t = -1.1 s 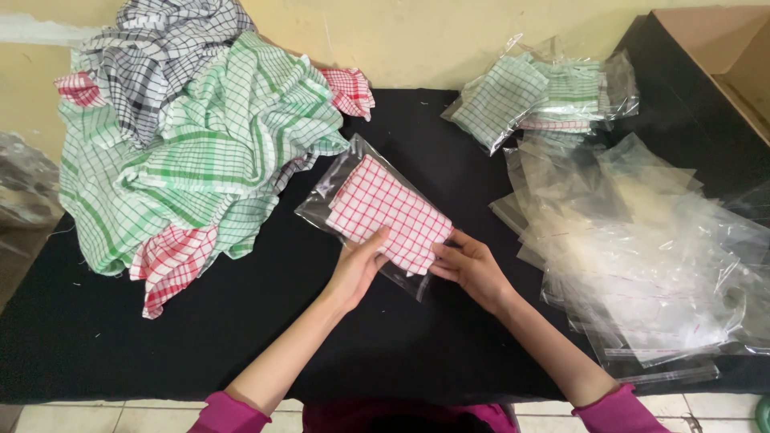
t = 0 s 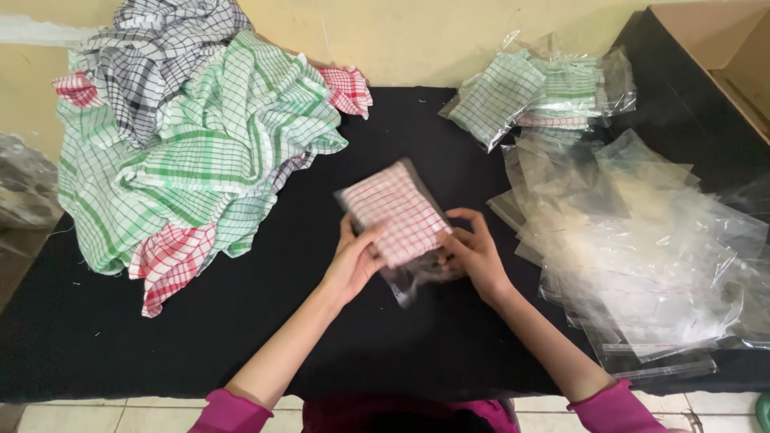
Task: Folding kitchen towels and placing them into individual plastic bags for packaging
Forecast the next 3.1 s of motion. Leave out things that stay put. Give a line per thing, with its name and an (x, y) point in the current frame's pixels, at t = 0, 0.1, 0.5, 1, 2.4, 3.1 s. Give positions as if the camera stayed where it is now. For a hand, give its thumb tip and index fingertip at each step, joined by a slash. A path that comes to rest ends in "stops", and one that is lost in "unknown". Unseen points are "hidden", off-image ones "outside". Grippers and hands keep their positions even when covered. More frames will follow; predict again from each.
folded red-and-white checked towel: (393, 213) (404, 210) (404, 201) (403, 195) (406, 223) (561, 63)
clear plastic bag: (398, 227) (407, 226) (404, 217) (406, 207) (406, 221) (561, 63)
left hand: (384, 227)/(364, 205) (386, 232)/(340, 193) (394, 239)/(379, 194) (370, 244)/(390, 211) (364, 219)/(375, 220) (355, 231)/(365, 222)
right hand: (440, 236)/(450, 215) (445, 233)/(458, 216) (451, 225)/(446, 213) (454, 243)/(446, 212) (425, 255)/(425, 246) (605, 65)/(634, 64)

